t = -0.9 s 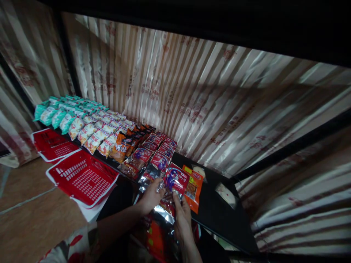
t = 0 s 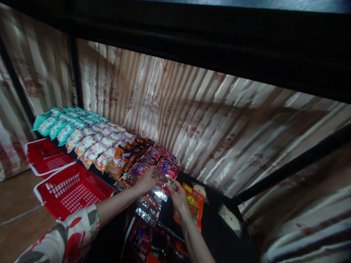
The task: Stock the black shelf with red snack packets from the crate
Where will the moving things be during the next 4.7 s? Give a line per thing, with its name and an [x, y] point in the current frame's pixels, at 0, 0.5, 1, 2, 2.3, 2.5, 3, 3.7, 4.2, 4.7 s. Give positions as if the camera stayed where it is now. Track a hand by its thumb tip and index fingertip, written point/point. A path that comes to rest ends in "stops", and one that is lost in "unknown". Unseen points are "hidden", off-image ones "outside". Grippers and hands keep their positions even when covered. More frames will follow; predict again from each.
red and silver snack packet: [165, 177] [163, 156] [161, 154] [159, 152] [160, 152] [162, 154] [164, 154] [167, 159] stops
left hand: [157, 178]/[157, 167] [156, 160]/[158, 157] [154, 155]/[157, 153] [151, 155]/[154, 155] [150, 156]/[154, 154] [150, 155]/[153, 154] [152, 156]/[154, 155] [157, 158]/[160, 158] [163, 170]/[165, 170] [169, 195]/[173, 195]
right hand: [167, 183]/[168, 182] [163, 158]/[165, 157] [162, 152]/[162, 151] [162, 152]/[161, 154] [158, 152]/[158, 152] [156, 153]/[156, 153] [156, 153]/[157, 153] [160, 155]/[158, 156] [167, 166]/[164, 168] [175, 191]/[171, 189]

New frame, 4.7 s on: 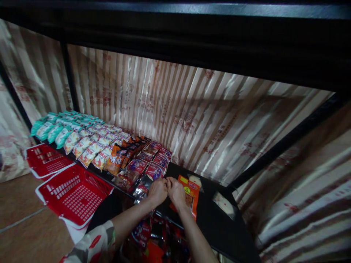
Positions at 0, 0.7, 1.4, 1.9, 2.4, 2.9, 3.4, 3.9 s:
left hand: [164, 185]/[168, 185] [161, 247]/[165, 249] unknown
right hand: [169, 181]/[166, 181] [169, 242]/[164, 245] [172, 245]/[169, 235] [148, 236]/[145, 238] [146, 244]/[145, 238] [152, 256]/[152, 239] [156, 261]/[154, 245] outside/[154, 257]

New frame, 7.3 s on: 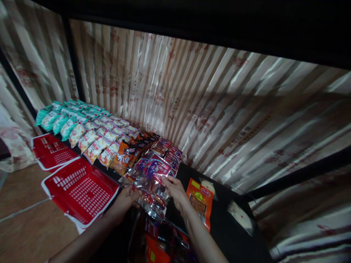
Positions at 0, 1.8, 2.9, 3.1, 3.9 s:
red and clear snack packet: [151, 178] [159, 150] [161, 148] stops
left hand: [144, 190]/[144, 192] [150, 157]/[154, 156] [158, 160]/[159, 154] stops
right hand: [161, 176]/[163, 184] [164, 153]/[162, 151] [164, 151]/[164, 151] [165, 151]/[164, 148] [159, 150]/[161, 147]

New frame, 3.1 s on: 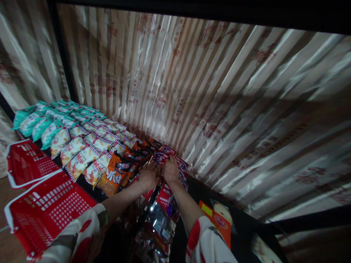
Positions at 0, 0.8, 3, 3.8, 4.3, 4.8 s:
left hand: [158, 178]/[159, 169] [157, 177]/[161, 169] [160, 179]/[158, 168] [164, 188]/[168, 176] [172, 217]/[174, 200] outside
right hand: [166, 165]/[166, 160] [159, 162]/[162, 158] [156, 161]/[157, 156] [168, 167]/[163, 165] [174, 185]/[167, 184] [193, 238]/[183, 227]

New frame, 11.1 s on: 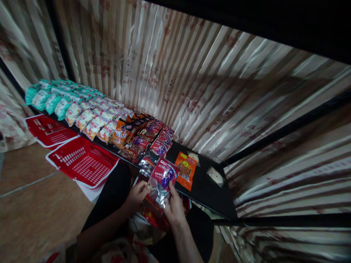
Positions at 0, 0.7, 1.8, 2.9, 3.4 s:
red and clear snack packet: [161, 182] [151, 173] [132, 165] [137, 147] [139, 143]
left hand: [151, 186]/[150, 191] [140, 182]/[147, 174] [133, 171]/[135, 164] [130, 150]/[132, 144] [131, 147]/[135, 141]
right hand: [168, 183]/[164, 180] [155, 171]/[149, 170] unknown

